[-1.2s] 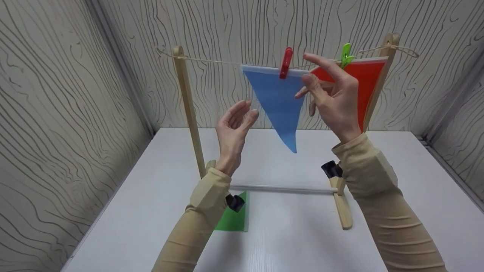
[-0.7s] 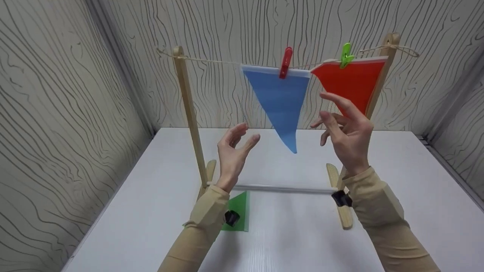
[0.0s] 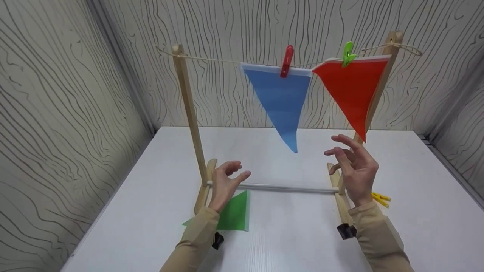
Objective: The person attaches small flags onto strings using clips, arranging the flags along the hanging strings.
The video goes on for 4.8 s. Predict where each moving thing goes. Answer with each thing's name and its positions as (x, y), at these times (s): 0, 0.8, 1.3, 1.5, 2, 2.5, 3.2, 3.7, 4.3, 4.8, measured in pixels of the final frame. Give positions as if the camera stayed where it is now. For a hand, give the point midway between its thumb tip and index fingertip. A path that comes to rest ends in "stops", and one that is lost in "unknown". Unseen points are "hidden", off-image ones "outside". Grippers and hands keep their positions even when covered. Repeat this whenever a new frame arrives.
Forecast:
yellow clothespin: (381, 199) (381, 199) (381, 199) (381, 199) (381, 199) (381, 199) (378, 198) (374, 197) (373, 195) (372, 187)
left hand: (252, 174) (251, 203) (251, 206) (252, 207) (251, 208) (251, 208) (251, 208) (252, 208) (252, 204) (251, 199)
right hand: (342, 151) (365, 172) (390, 189) (392, 197) (392, 203) (395, 210) (393, 209) (390, 208) (386, 203) (383, 198)

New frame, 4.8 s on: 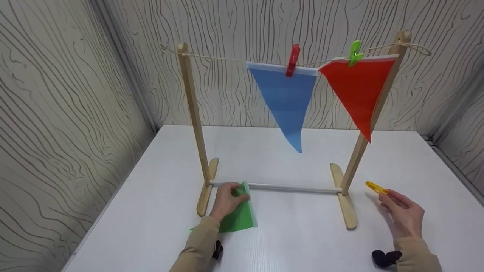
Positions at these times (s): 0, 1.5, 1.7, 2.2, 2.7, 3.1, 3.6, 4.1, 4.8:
green triangular flag: (236, 214) (235, 179) (233, 175) (231, 162) (229, 149) (226, 141) (222, 127) (219, 114) (217, 101)
yellow clothespin: (377, 188) (381, 175) (381, 173) (383, 167) (378, 160) (369, 146) (348, 124) (324, 102) (292, 78)
left hand: (253, 199) (230, 163) (227, 159) (223, 149) (216, 138) (210, 129) (204, 115) (201, 103) (198, 88)
right hand: (386, 199) (396, 182) (398, 181) (399, 175) (395, 168) (384, 153) (367, 131) (344, 107) (311, 79)

